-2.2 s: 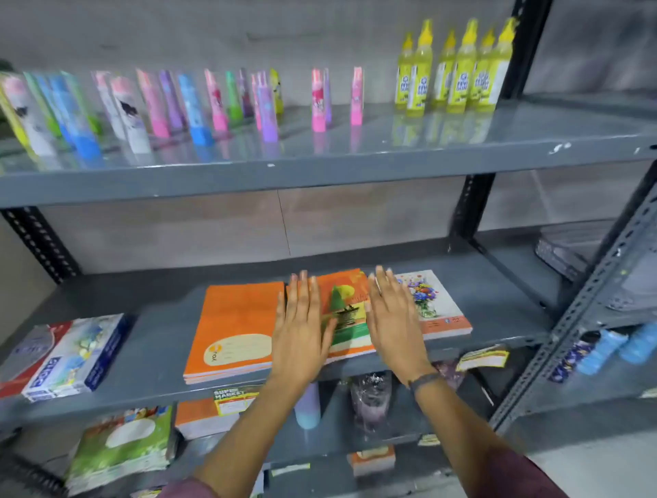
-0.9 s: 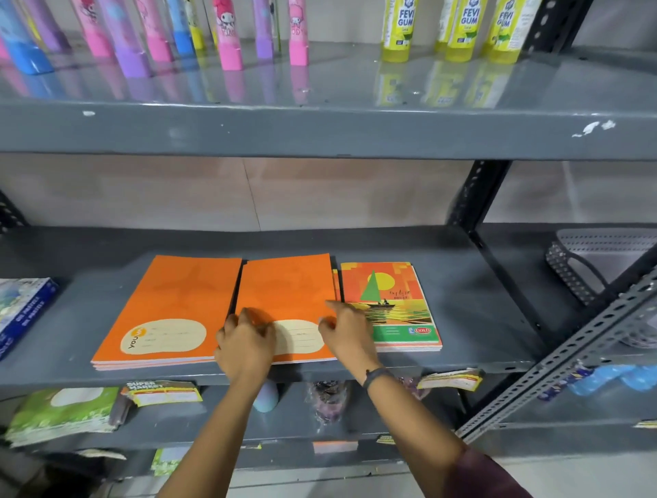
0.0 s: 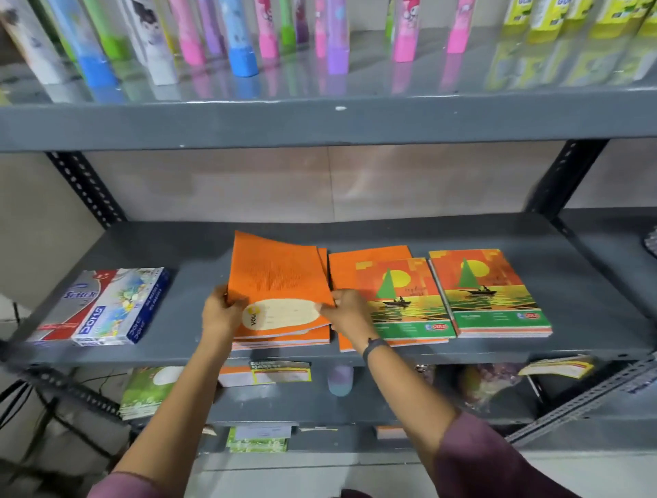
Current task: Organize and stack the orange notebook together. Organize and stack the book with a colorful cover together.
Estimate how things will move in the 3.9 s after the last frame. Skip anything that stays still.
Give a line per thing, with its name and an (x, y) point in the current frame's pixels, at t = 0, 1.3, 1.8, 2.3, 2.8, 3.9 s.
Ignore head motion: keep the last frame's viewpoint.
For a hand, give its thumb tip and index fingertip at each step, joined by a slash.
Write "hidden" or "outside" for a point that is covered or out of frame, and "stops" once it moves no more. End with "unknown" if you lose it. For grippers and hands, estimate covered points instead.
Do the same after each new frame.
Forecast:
orange notebook: (279, 286) (264, 299) (264, 299) (264, 299) (264, 299) hidden
sailboat cover book: (400, 299) (424, 271) (486, 292) (493, 290) stops
orange notebook: (349, 269) (349, 269) (349, 269) (380, 293) (349, 274) (273, 299)
sailboat cover book: hidden hidden hidden hidden (390, 336) (377, 297)
left hand: (241, 300)/(240, 294) (407, 280)/(406, 276) (438, 285)/(429, 277) (368, 290)/(349, 286) (310, 274)/(304, 259) (367, 311)/(358, 293)
right hand: (316, 306)/(321, 309) (453, 258)/(463, 240) (503, 278)/(508, 262) (408, 296)/(417, 279) (384, 268)/(392, 258) (391, 290)/(406, 278)

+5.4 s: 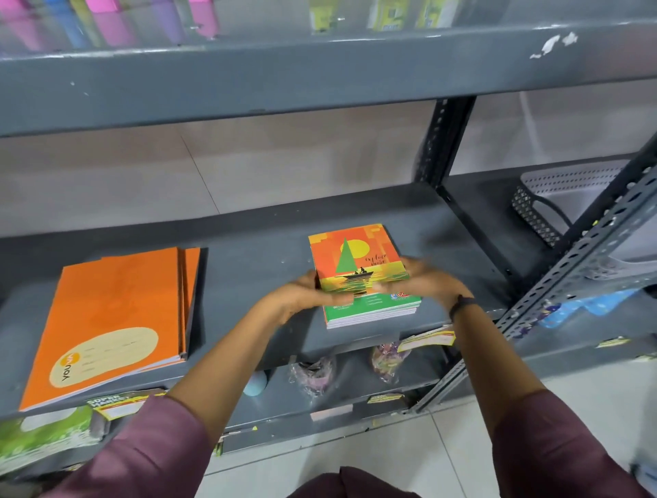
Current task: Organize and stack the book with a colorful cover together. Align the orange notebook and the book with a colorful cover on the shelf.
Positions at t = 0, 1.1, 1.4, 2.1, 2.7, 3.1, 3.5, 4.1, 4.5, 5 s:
orange notebook: (111, 322) (111, 322) (111, 322) (111, 322) (123, 314) (119, 314) (126, 311) (121, 310) (155, 304) (194, 296)
stack of orange notebooks: (191, 298) (191, 298) (191, 298) (191, 298) (146, 369) (140, 370) (141, 368) (125, 372) (157, 364) (194, 357)
left hand: (353, 304)/(337, 280) (345, 327)/(324, 294) (334, 325)/(312, 281) (19, 304)/(62, 304) (73, 271)/(100, 285) (76, 403)/(76, 340) (79, 385)/(67, 347) (58, 349)/(70, 338) (96, 342)/(107, 327) (127, 329)/(128, 321)
right hand: (372, 290)/(373, 275) (397, 324)/(405, 289) (383, 306)/(396, 255) (198, 265)/(209, 276) (153, 270)/(184, 274) (157, 380)/(175, 332) (165, 375)/(187, 340) (127, 353)/(154, 324) (171, 332)/(190, 312) (235, 313)/(261, 291)

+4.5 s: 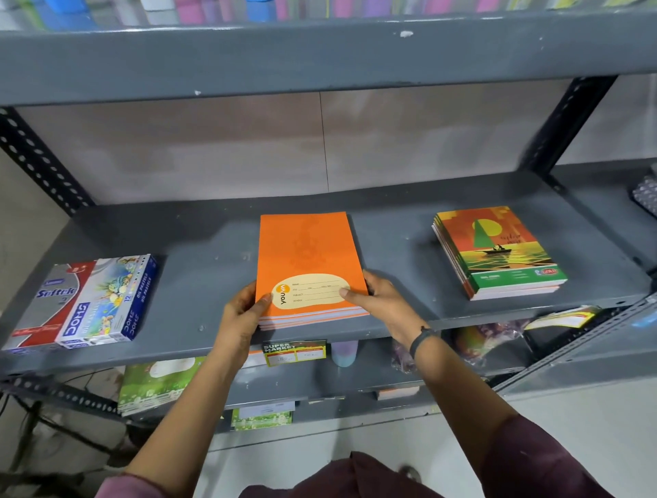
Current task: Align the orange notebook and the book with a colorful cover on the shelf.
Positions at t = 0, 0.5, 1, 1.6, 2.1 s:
orange notebook: (309, 267) (336, 263) (344, 263) stops
sailboat cover book: (497, 249) (497, 249) (496, 249) (468, 249) (446, 249)
stack of orange notebooks: (312, 320) (344, 317) stops
left hand: (270, 295)/(272, 284) (296, 286)/(289, 279) (478, 280)/(452, 268) (454, 270)/(442, 264) (434, 272)/(423, 264)
right hand: (340, 290)/(344, 276) (398, 277)/(410, 261) (549, 250)/(542, 259) (515, 251)/(496, 256) (489, 253)/(474, 258)

